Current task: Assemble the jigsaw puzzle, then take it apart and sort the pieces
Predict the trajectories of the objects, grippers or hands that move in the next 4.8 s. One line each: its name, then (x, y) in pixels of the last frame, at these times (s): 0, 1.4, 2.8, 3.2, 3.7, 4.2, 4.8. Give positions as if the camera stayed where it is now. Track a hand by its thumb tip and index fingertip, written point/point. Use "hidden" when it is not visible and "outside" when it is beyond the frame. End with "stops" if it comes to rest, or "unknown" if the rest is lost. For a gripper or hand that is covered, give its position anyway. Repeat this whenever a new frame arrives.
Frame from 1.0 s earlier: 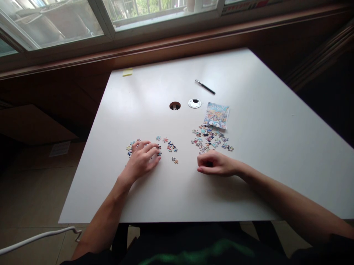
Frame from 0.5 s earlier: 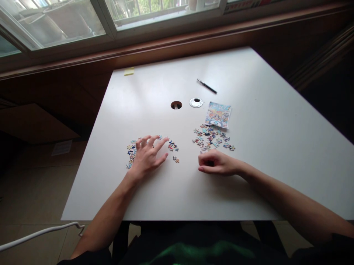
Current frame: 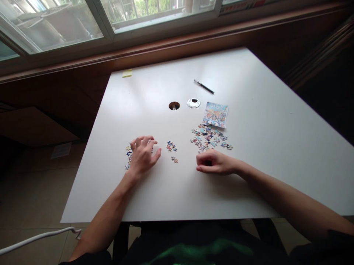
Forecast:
pile of colorful puzzle pieces: (131, 152) (148, 150) (146, 129) (151, 136) stops
left hand: (159, 148)/(158, 144) (152, 159)/(151, 144) (158, 131)/(153, 123) (149, 128)/(148, 122) (213, 160)/(205, 131) (222, 156)/(218, 126) (231, 155)/(231, 131)
right hand: (198, 171)/(207, 170) (199, 171)/(207, 170) (199, 173)/(208, 173) (210, 137)/(207, 132) (217, 131)/(215, 124) (234, 121)/(232, 117) (248, 119)/(251, 119)

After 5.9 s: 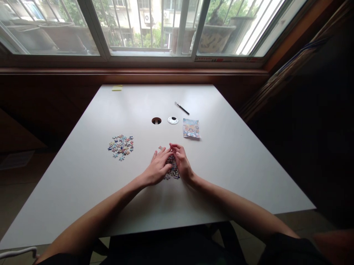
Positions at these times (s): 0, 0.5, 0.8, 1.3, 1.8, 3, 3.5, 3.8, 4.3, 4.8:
pile of colorful puzzle pieces: (172, 166) (165, 166) (165, 166) (163, 160) (162, 158) (159, 155) (157, 153) (158, 153) (154, 156) (154, 156)
left hand: (170, 164)/(175, 153) (148, 153)/(144, 140) (149, 158)/(146, 140) (163, 171)/(164, 150) (163, 164)/(162, 149) (155, 162)/(159, 149) (146, 158)/(153, 148) (152, 155)/(153, 155) (150, 149)/(153, 149) (145, 151)/(149, 149)
right hand: (176, 153)/(172, 146) (174, 149)/(170, 144) (171, 167)/(169, 145) (166, 164)/(165, 153) (170, 161)/(166, 155) (167, 170)/(162, 163) (169, 171)/(165, 168) (171, 159)/(166, 150) (177, 151)/(175, 152) (176, 154)/(173, 156)

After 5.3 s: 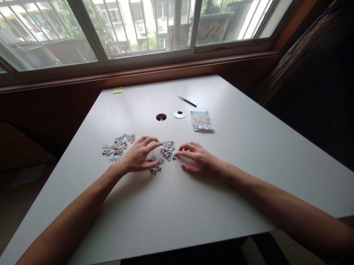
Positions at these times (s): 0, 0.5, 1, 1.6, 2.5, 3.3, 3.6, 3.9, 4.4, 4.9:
pile of colorful puzzle pieces: (165, 153) (167, 151) (168, 151) (167, 151) (167, 151) (167, 151) (167, 151) (167, 151) (167, 151) (170, 144)
light blue puzzle piece: hidden hidden hidden hidden hidden hidden hidden hidden (156, 143) (160, 150)
left hand: (160, 160)/(164, 144) (166, 159)/(170, 143) (160, 155)/(165, 149) (152, 152)/(159, 153) (151, 153)/(157, 153) (152, 154)/(160, 154) (154, 152)/(160, 151) (155, 153)/(158, 152) (156, 146)/(156, 144) (158, 154)/(159, 150)
right hand: (184, 165)/(176, 156) (184, 160)/(178, 154) (186, 156)/(182, 153) (194, 152)/(187, 148) (194, 150)/(190, 148) (194, 149)/(192, 148) (191, 150)/(189, 148) (189, 152)/(188, 154) (171, 196)/(156, 178) (175, 169)/(162, 157)

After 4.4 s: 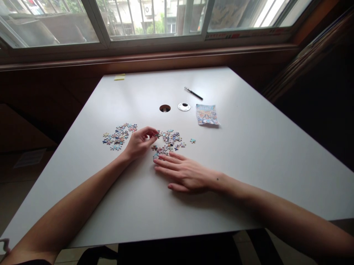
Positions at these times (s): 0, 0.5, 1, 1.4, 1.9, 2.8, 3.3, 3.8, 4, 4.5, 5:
pile of colorful puzzle pieces: (168, 144) (173, 138) (170, 137) stops
light blue puzzle piece: (158, 135) (161, 142) (161, 158) stops
left hand: (158, 138)/(158, 135) (160, 146)/(161, 142) (157, 163)/(160, 160) (158, 166)/(163, 166) (157, 167)/(165, 163) (156, 167)/(165, 163) (157, 166)/(165, 163) (157, 167)/(162, 165) stops
right hand: (170, 188)/(156, 169) (175, 162)/(164, 149) (195, 141)/(191, 140) (198, 141)/(195, 139) (196, 143)/(192, 138) (196, 142)/(193, 141) stops

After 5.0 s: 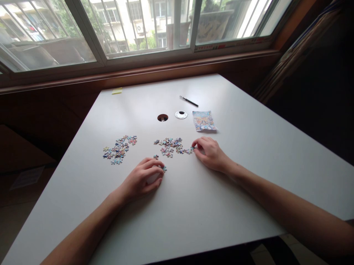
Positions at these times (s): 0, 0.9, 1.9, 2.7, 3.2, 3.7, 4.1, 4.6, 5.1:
multicolored puzzle piece: hidden hidden hidden hidden (157, 149) (157, 149) (158, 148) (160, 140) (179, 163)
right hand: (196, 149)/(193, 148) (196, 147)/(194, 146) (185, 150)/(183, 149) (160, 143)/(158, 144) (164, 148)/(163, 144) (158, 146)/(156, 147) (159, 148)/(159, 150) (163, 139)/(162, 142) (180, 162)/(182, 167)

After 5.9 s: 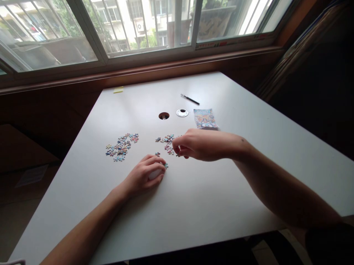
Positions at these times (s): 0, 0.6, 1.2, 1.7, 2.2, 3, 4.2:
multicolored puzzle piece: (179, 155) (179, 160) (177, 161) (175, 161) (169, 158) (170, 163) (169, 164)
left hand: (162, 174)/(166, 174) (161, 174)/(166, 174) (161, 174)/(171, 168) stops
right hand: (183, 153)/(181, 158) (187, 158)/(180, 163) (182, 159)/(175, 163) (180, 160)/(173, 162) (176, 157)/(169, 159) (177, 162)/(171, 163) (174, 165)/(168, 164)

